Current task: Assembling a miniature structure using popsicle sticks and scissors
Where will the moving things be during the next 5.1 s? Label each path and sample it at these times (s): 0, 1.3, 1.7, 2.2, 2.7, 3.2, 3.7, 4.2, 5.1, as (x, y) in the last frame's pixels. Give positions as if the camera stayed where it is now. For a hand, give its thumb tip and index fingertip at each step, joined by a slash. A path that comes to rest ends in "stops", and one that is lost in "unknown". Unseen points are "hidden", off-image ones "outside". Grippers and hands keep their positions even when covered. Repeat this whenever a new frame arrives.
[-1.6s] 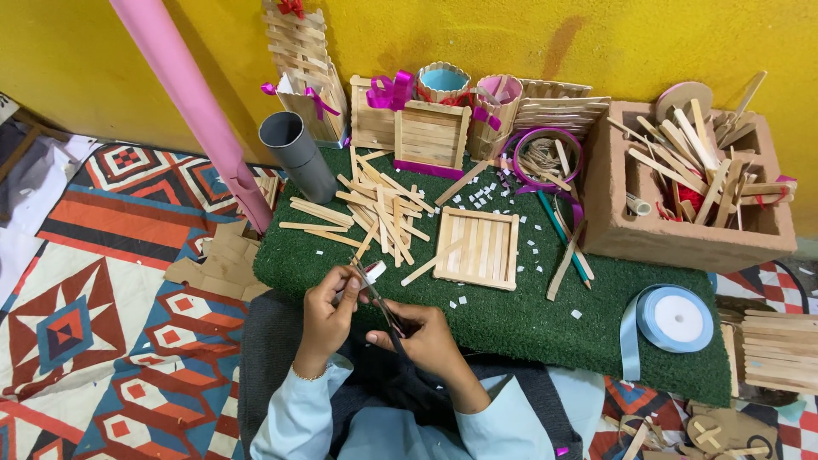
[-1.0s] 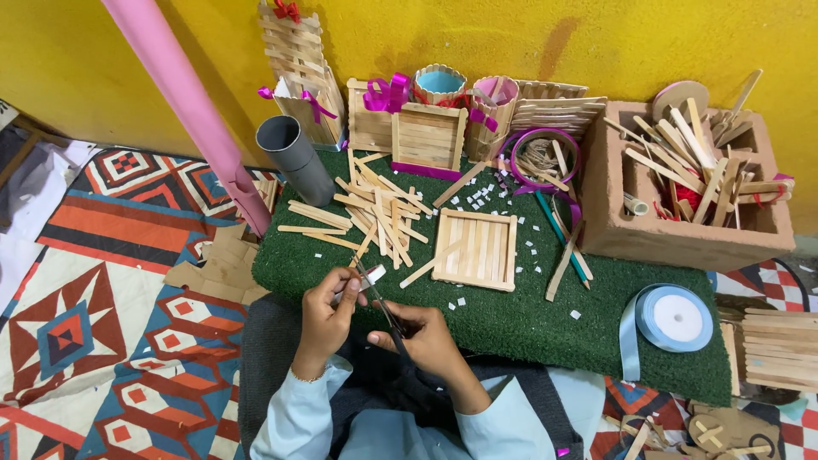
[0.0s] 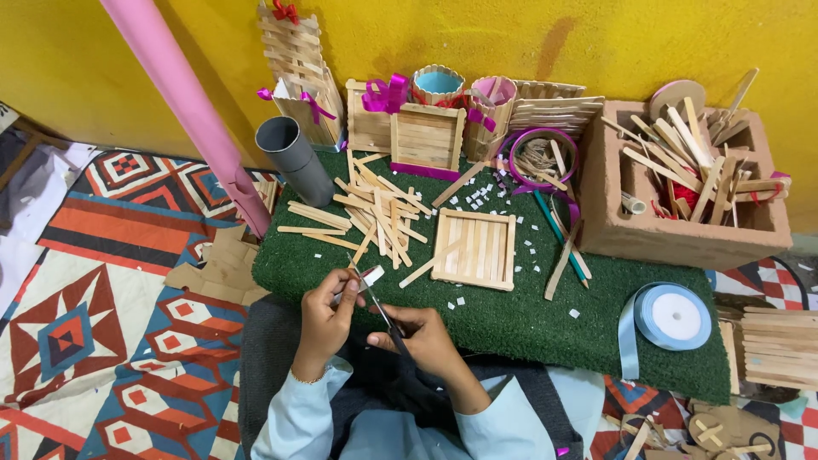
black-handled scissors: (383, 314) (465, 279) (412, 309) (402, 344) (456, 285) (449, 288) (449, 298) (517, 282) (444, 342)
white tape roll: (360, 284) (318, 264) (353, 254) stops
wooden popsicle stick: (429, 264) (429, 264) (429, 264) (429, 264) (429, 264) (429, 264) (429, 264) (429, 264) (423, 322)
left hand: (353, 278)/(363, 288) (333, 271)/(320, 256) (376, 274)/(377, 255) (382, 309)/(382, 315) (404, 306)/(403, 289) (418, 306)/(409, 290) (417, 299)/(413, 293) (408, 276)/(410, 268) (430, 317)/(439, 289)
right hand: (365, 340)/(366, 307) (445, 297)/(443, 284) (394, 335)/(400, 299) (414, 371)/(382, 356) (422, 313)/(431, 289) (416, 317)/(426, 293) (412, 313)/(433, 285) (466, 290)/(487, 272) (437, 308)/(446, 311)

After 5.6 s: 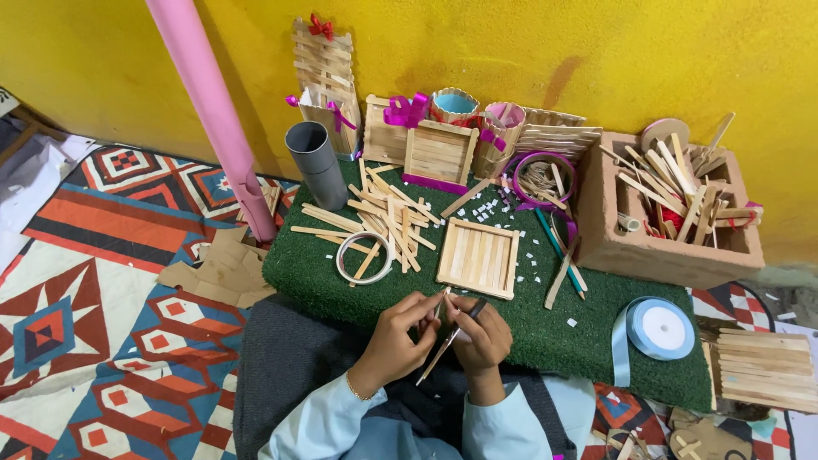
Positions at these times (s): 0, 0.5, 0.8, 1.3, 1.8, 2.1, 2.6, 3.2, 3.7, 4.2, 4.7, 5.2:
black-handled scissors: (449, 341) (444, 324) (423, 324) (520, 302) (511, 292) (525, 284) (524, 285) (452, 313) (460, 307) (443, 315) (407, 321) (397, 325)
white tape roll: (364, 258) (364, 258) (364, 258) (364, 258) (364, 258) (364, 258) (364, 255) (391, 288) (378, 280) (384, 286) (371, 291) (370, 295)
wooden popsicle stick: (437, 310) (428, 308) (420, 296) (447, 278) stops
wooden popsicle stick: hidden hidden hidden hidden hidden (430, 254) (426, 280) stops
left hand: (435, 320)/(449, 291) (427, 319)/(442, 292) (420, 313)/(431, 286) (458, 273)/(452, 263) (411, 252)/(411, 252) (443, 257)/(442, 254) (413, 256)/(414, 250) (401, 313)/(402, 306) (387, 300)/(383, 287) (393, 304)/(395, 293) (370, 288)/(373, 288) (365, 285)/(367, 285)
right hand: (446, 307)/(452, 313) (455, 308)/(445, 302) (453, 311)/(425, 303) (471, 296)/(489, 284) (469, 298)/(489, 274) (482, 293)/(502, 271) (483, 292)/(504, 268) (416, 324)/(433, 288) (423, 322)/(438, 289) (409, 331)/(420, 296) (387, 339)/(400, 297) (380, 349)/(386, 305)

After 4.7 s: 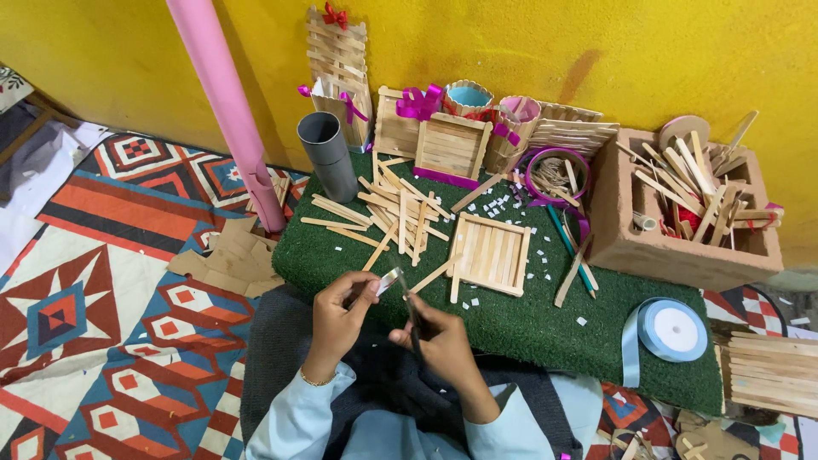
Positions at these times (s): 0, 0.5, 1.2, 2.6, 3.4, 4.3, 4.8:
black-handled scissors: (413, 317) (403, 321) (402, 320) (406, 319) (420, 310) (404, 335) (445, 313)
white tape roll: (377, 286) (376, 290) (378, 293) (373, 282) (353, 244) stops
left hand: (376, 284)/(379, 283) (371, 280)/(374, 280) (378, 282)/(380, 287) (382, 277)/(384, 278) (376, 255)/(379, 246) (393, 302)/(394, 304) (412, 291)/(411, 273)
right hand: (392, 335)/(406, 292) (385, 344)/(391, 301) (387, 340)/(388, 303) (393, 335)/(390, 314) (402, 332)/(410, 298) (405, 364)/(382, 339) (425, 337)/(418, 314)

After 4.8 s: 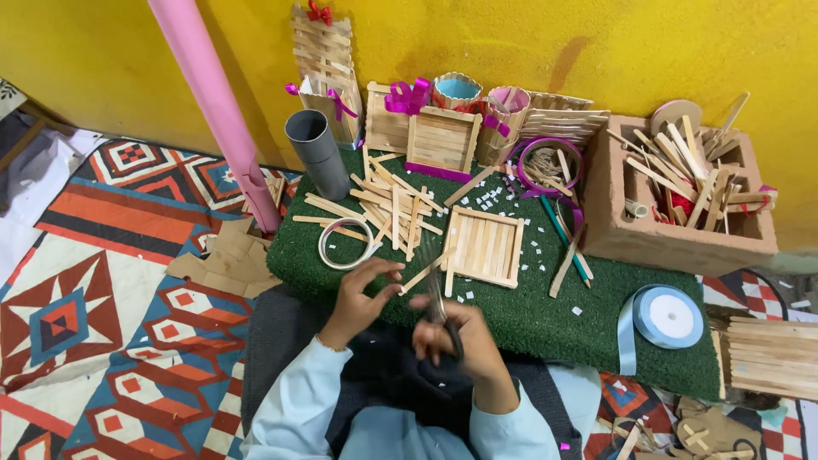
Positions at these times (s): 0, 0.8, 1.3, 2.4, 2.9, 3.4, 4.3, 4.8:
black-handled scissors: (438, 307) (454, 288) (451, 287) (476, 296) (475, 300) (481, 302) (483, 284) (467, 285)
wooden popsicle stick: (427, 271) (427, 271) (427, 271) (385, 298) (387, 305) (401, 332) (418, 263) (421, 256)
left hand: (404, 286)/(403, 268) (412, 299)/(405, 286) (418, 306)/(411, 292) (419, 298)/(415, 298) (418, 303)/(415, 308) (427, 317)/(414, 326) (420, 283)/(419, 279) (367, 257)/(357, 246)
right hand: (418, 331)/(412, 309) (422, 324)/(433, 296) (420, 321)/(432, 296) (427, 305)/(448, 292) (432, 307)/(450, 298) (435, 311)/(455, 298) (448, 301)/(460, 285) (438, 305)/(445, 282)

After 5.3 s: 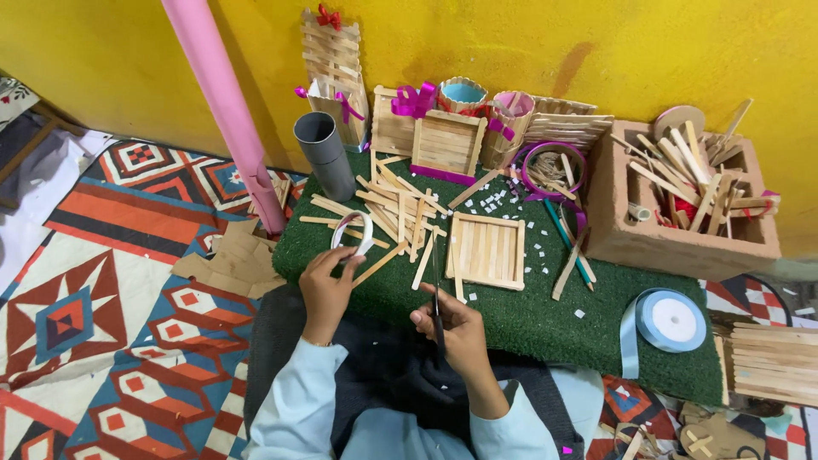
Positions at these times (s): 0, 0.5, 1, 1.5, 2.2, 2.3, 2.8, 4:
black-handled scissors: (437, 307) (456, 298) (438, 317) (405, 311) (405, 312) (405, 312) (404, 313) (439, 318)
white tape roll: (351, 236) (394, 284) (369, 269) (371, 274) (378, 279) (378, 279) (376, 278) (342, 251)
left hand: (365, 258)/(357, 250) (408, 308)/(407, 298) (375, 288)/(375, 264) (373, 291)/(375, 279) (378, 296)/(383, 284) (379, 296)/(384, 285) (377, 295)/(380, 285) (335, 282)/(364, 263)
right hand: (411, 317)/(422, 287) (422, 311)/(440, 282) (413, 323)/(421, 287) (387, 340)/(395, 297) (388, 340)/(395, 299) (385, 340)/(392, 299) (386, 342)/(390, 305) (415, 314)/(416, 298)

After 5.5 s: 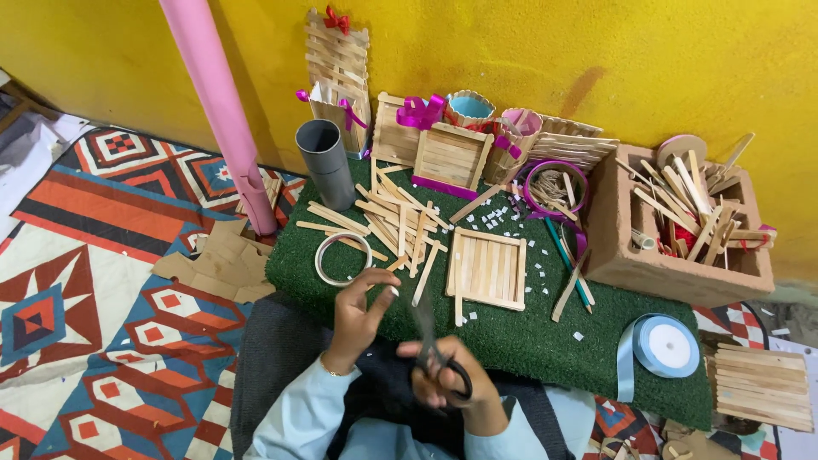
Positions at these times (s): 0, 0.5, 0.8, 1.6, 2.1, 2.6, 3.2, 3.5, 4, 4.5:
black-handled scissors: (435, 355) (466, 296) (490, 303) (512, 319) (485, 326) (470, 338) (471, 335) stops
wooden popsicle stick: (426, 275) (426, 275) (426, 275) (423, 298) (429, 335) (426, 341) (433, 319) (434, 317) (442, 309) (446, 308)
left hand: (392, 288)/(397, 285) (421, 302)/(416, 287) (419, 287)/(411, 273) (416, 311)/(422, 305) (430, 348)/(428, 346) (412, 319)/(412, 313) (417, 319)/(421, 315) stops
right hand: (445, 377)/(400, 351) (429, 314)/(440, 290) (449, 316)/(464, 297) (467, 315)/(492, 303) (439, 331)/(470, 306) (431, 346)/(458, 312) (431, 325)/(448, 318) stops

